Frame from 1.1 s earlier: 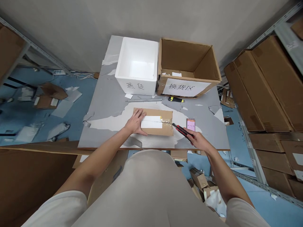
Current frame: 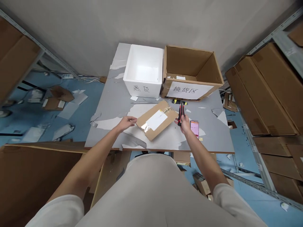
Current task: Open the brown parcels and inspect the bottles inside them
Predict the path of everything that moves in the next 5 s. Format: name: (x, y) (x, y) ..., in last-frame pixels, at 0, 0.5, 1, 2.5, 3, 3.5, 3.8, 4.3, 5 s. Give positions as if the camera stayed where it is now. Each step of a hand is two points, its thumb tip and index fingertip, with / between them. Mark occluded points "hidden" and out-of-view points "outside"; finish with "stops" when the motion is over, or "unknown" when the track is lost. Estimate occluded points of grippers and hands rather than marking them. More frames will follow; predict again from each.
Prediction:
red and black utility knife: (181, 113) (179, 115) (174, 137) (183, 131) (184, 138) (188, 143) (181, 131) (180, 122) (180, 127)
left hand: (139, 121)/(138, 121) (144, 121)/(143, 118) (153, 104)/(152, 102) (149, 132)/(144, 111) (149, 131)/(144, 111) (149, 132)/(144, 111) (144, 131)/(133, 111) (138, 126)/(138, 126) (138, 133)/(140, 130)
right hand: (181, 114)/(182, 114) (180, 117)/(180, 115) (175, 139)/(174, 135) (185, 134)/(184, 128) (187, 141)/(185, 134) (191, 145)/(189, 138) (180, 136)/(181, 134) (179, 125)/(179, 124) (179, 130)/(180, 129)

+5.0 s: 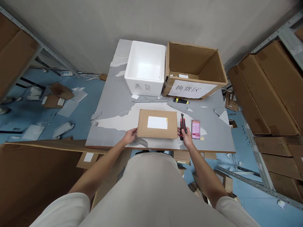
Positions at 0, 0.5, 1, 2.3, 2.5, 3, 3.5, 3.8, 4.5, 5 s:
red and black utility knife: (182, 126) (185, 122) (182, 112) (163, 115) (179, 116) (193, 121) (186, 124) (188, 125) (196, 129) (184, 120)
left hand: (140, 132)/(141, 129) (142, 128)/(139, 122) (143, 122)/(139, 119) (147, 127)/(149, 123) (147, 127)/(149, 123) (148, 126)/(149, 123) (152, 132)/(149, 112) (152, 131)/(149, 112) (152, 130)/(147, 110) (140, 112)/(140, 112)
right hand: (181, 129)/(182, 128) (185, 127)/(185, 125) (181, 119)/(181, 114) (170, 116)/(159, 114) (185, 118)/(175, 116) (197, 125)/(193, 118) (188, 128)/(187, 121) (189, 130)/(187, 122) (194, 134)/(194, 129) (183, 120)/(183, 120)

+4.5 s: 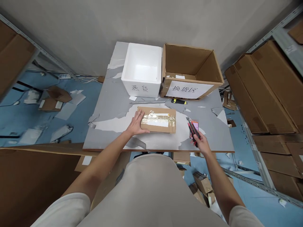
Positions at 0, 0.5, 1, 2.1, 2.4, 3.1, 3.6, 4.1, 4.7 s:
red and black utility knife: (193, 129) (181, 121) (172, 101) (179, 109) (183, 117) (183, 126) (184, 136) (184, 137) (180, 128)
left hand: (149, 132)/(144, 112) (137, 114)/(137, 114) (142, 139)/(142, 137) (136, 125)/(133, 119) (142, 126)/(139, 109) (148, 132)/(146, 110) (148, 132)/(146, 111) (148, 132)/(145, 111) (148, 130)/(141, 114)
right hand: (192, 135)/(191, 129) (180, 121)/(180, 121) (171, 103)/(173, 104) (177, 113)/(177, 111) (183, 121)/(183, 118) (183, 134)/(183, 125) (186, 142)/(183, 133) (186, 142)/(184, 134) (178, 135)/(181, 128)

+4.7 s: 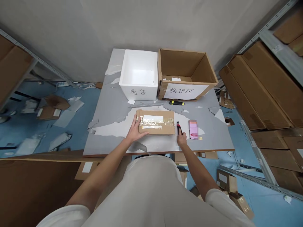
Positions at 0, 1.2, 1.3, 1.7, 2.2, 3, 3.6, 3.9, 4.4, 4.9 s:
red and black utility knife: (179, 129) (177, 138) stops
left hand: (148, 133)/(140, 116) (142, 131)/(139, 127) (143, 131)/(140, 127) (142, 132)/(136, 122) (140, 135)/(141, 134) (144, 133)/(146, 125) (151, 131)/(138, 114) (148, 130)/(138, 114) (133, 124)/(139, 116) (136, 137)/(139, 112)
right hand: (178, 136)/(180, 129) (167, 121)/(164, 113) (167, 120)/(165, 113) (168, 119)/(165, 112) (171, 106)/(170, 108) (167, 130)/(165, 127) (162, 132)/(170, 116) (165, 132)/(169, 116) (167, 131)/(167, 116) (173, 137)/(169, 112)

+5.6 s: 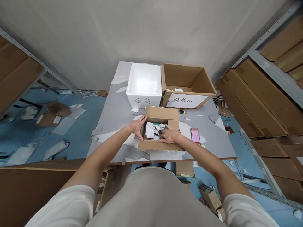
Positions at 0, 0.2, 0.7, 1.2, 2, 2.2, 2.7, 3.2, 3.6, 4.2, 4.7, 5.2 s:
small brown cardboard parcel: (160, 129) (160, 130) (158, 128) (160, 129) (160, 131) (160, 128) (161, 121) (159, 120) stops
green product box: (163, 127) (163, 127) (164, 128) (164, 129) (174, 124) (181, 113) (173, 151) (156, 142) (156, 144) (157, 141) (157, 143) (156, 145)
left hand: (144, 140)/(148, 116) (144, 139)/(148, 116) (144, 140)/(148, 116) (144, 140)/(148, 116) (144, 142)/(148, 136) (141, 136)/(147, 134) (145, 127)/(146, 121) (147, 154)/(144, 147) (156, 147)/(143, 136) (158, 149)/(155, 134) stops
right hand: (162, 140)/(162, 137) (171, 136)/(173, 134) (167, 131)/(168, 127) (173, 134)/(169, 126) (180, 120)/(179, 111) (190, 113)/(190, 101) (178, 154)/(174, 142) (171, 140)/(173, 133) (169, 148)/(166, 144) (165, 146)/(162, 144) (162, 144)/(161, 144) (158, 146)/(158, 139)

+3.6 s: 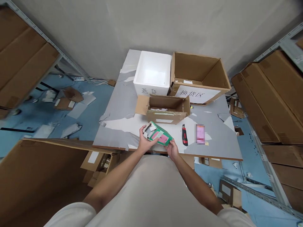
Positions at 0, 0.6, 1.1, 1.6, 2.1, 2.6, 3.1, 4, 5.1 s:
light blue bottle: hidden hidden hidden (159, 133) (159, 132) (174, 125) (158, 114) (176, 122) (169, 121)
left hand: (158, 138)/(146, 125) (159, 140)/(158, 125) (159, 141)/(157, 126) (160, 142)/(158, 125) (159, 142)/(156, 127) (157, 145)/(151, 125) (170, 136)/(162, 120) (164, 138)/(164, 130) (151, 129)/(167, 135)
right hand: (170, 140)/(168, 136) (167, 138)/(164, 135) (164, 136)/(163, 135) (160, 137)/(161, 130) (159, 138)/(158, 126) (194, 130)/(192, 122) (176, 130)/(170, 119) (192, 101)/(184, 100) (188, 107)/(186, 104)

